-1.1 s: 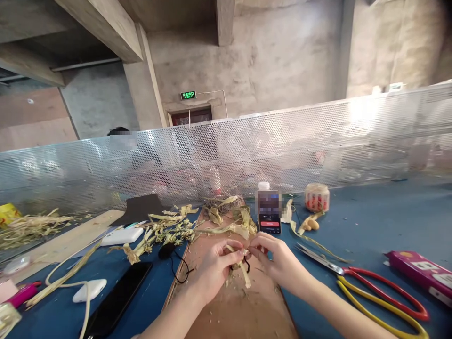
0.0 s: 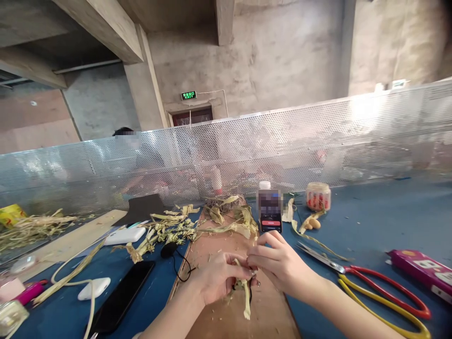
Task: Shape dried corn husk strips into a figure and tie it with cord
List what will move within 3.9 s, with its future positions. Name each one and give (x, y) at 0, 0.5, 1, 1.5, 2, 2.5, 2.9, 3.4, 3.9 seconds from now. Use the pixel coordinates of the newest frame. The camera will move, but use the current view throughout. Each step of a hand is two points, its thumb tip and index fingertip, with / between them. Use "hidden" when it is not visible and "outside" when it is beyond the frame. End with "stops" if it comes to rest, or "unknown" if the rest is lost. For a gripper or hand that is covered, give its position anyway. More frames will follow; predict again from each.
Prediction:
woven corn husk figure: (242, 282) (240, 273) (240, 270) (240, 268) (240, 268) (241, 271) (242, 265) (245, 265) (248, 267)
short black cord: (250, 278) (249, 270) (250, 270) (252, 264) (254, 262) (249, 265) (251, 264) (253, 261) (251, 256)
left hand: (252, 276)/(253, 271) (248, 262)/(247, 255) (249, 258)/(247, 256) (247, 253)/(247, 252) (248, 255)/(249, 255) (250, 256)/(247, 260) (250, 256)/(246, 258) (251, 261)/(248, 264) (252, 262)/(247, 263)
right hand: (257, 261)/(248, 267) (255, 254)/(244, 250) (254, 251)/(245, 254) (255, 256)/(248, 256) (255, 252)/(255, 260) (253, 254)/(257, 261) (253, 249)/(257, 257) (256, 249)/(257, 255) (258, 247)/(258, 254)

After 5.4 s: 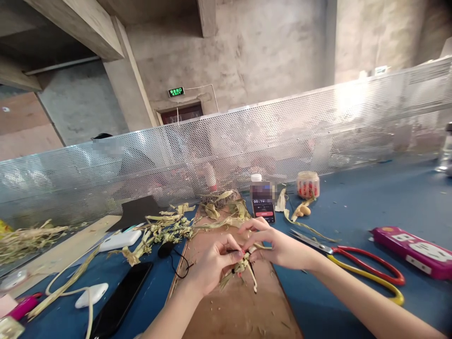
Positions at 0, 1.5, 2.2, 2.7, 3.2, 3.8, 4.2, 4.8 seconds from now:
woven corn husk figure: (240, 266) (232, 247) (236, 261) (242, 274) (234, 253) stops
short black cord: (244, 258) (232, 238) (242, 249) (250, 267) (236, 243) (237, 241) (240, 245) (238, 248)
left hand: (245, 255)/(235, 257) (233, 237)/(227, 242) (243, 249)/(238, 252) (250, 267)/(242, 267) (233, 238)/(228, 243) (237, 240)/(231, 247) (239, 243)/(236, 247) (232, 245)/(240, 249)
right hand: (251, 258)/(245, 257) (245, 241)/(244, 251) (249, 247)/(243, 251) (250, 255)/(250, 265) (250, 242)/(241, 242) (254, 249)/(245, 249) (252, 251)/(243, 252) (248, 254)/(242, 258)

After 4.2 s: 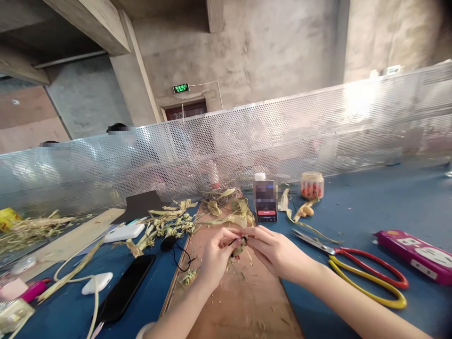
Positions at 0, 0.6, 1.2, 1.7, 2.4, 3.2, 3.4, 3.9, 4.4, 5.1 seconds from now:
woven corn husk figure: (238, 250) (239, 247) (243, 241) (243, 240) (242, 252) (249, 270) (249, 267) (251, 260) (253, 259) (247, 261)
short black cord: (242, 241) (240, 244) (245, 245) (244, 244) (243, 239) (249, 255) (248, 253) (249, 245) (249, 247) (249, 250)
left hand: (242, 239)/(238, 243) (235, 241)/(242, 245) (237, 247)/(247, 246) (239, 247)/(248, 244) (238, 243)/(243, 244) (246, 255)/(252, 257) (245, 252)/(251, 254) (248, 248)/(248, 251) (248, 251)/(247, 255) (245, 253)/(248, 257)
right hand: (254, 247)/(245, 248) (250, 250)/(244, 254) (251, 244)/(247, 251) (254, 247)/(244, 248) (254, 249)/(242, 243) (258, 257)/(250, 259) (258, 254)/(248, 255) (261, 253)/(250, 249) (262, 255)/(251, 249) (260, 255)/(254, 257)

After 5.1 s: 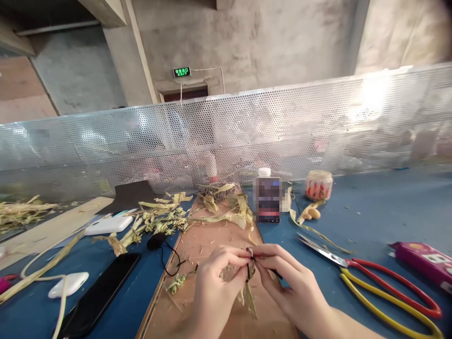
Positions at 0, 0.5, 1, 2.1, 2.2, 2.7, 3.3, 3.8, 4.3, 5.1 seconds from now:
woven corn husk figure: (248, 275) (252, 274) (252, 276) (253, 282) (253, 282) (250, 278) (250, 277) (246, 278) (235, 290) (241, 292)
short black cord: (251, 261) (254, 262) (251, 264) (256, 267) (256, 268) (254, 269) (257, 270) (251, 263) (237, 269) (240, 263)
left hand: (245, 264)/(249, 271) (250, 267)/(249, 274) (249, 267)/(249, 273) (250, 275)/(257, 280) (250, 273)/(256, 278) (247, 266)/(252, 269) (248, 264)/(255, 262) (246, 260)/(253, 254) (236, 270)/(242, 272) (238, 271)/(239, 282)
right hand: (264, 268)/(258, 271) (268, 271)/(263, 276) (270, 272)/(257, 265) (271, 263)/(260, 261) (274, 258)/(264, 256) (265, 267)/(252, 261) (267, 273)/(252, 267) (262, 267)/(251, 271) (243, 274)/(239, 284) (250, 276)/(244, 283)

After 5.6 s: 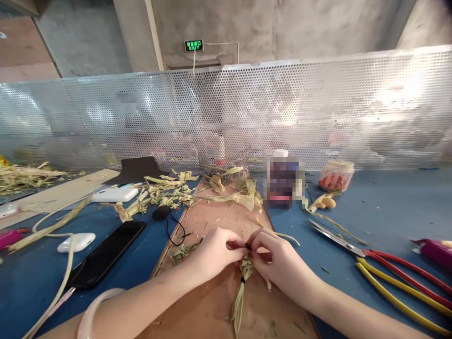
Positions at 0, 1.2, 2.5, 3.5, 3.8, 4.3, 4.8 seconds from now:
left hand: (246, 252)/(249, 252) (245, 249)/(248, 251) (246, 243)/(244, 254) (247, 247)/(247, 246) (248, 248)/(248, 243) (246, 247)/(249, 247) (247, 251)/(251, 249)
right hand: (258, 254)/(253, 257) (256, 251)/(255, 256) (256, 252)/(249, 247) (257, 248)/(250, 252) stops

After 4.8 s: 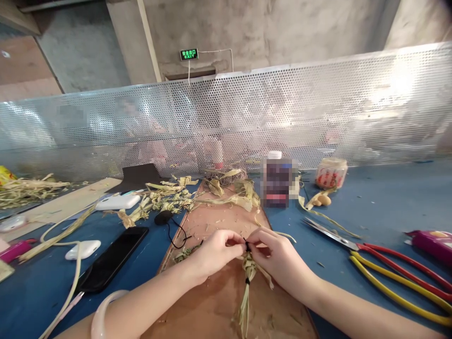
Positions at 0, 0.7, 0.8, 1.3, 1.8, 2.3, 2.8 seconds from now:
woven corn husk figure: (249, 269) (250, 271) (250, 272) (249, 275) (247, 276) (244, 280) (242, 279)
short black cord: (247, 246) (248, 247) (248, 247) (249, 256) (248, 251) (247, 259) (247, 255)
right hand: (255, 246)/(247, 249) (256, 250)/(249, 253) (256, 250)/(249, 253) (257, 252)/(248, 255) (257, 255)/(250, 256) (259, 259)/(255, 260) (259, 259)/(256, 261)

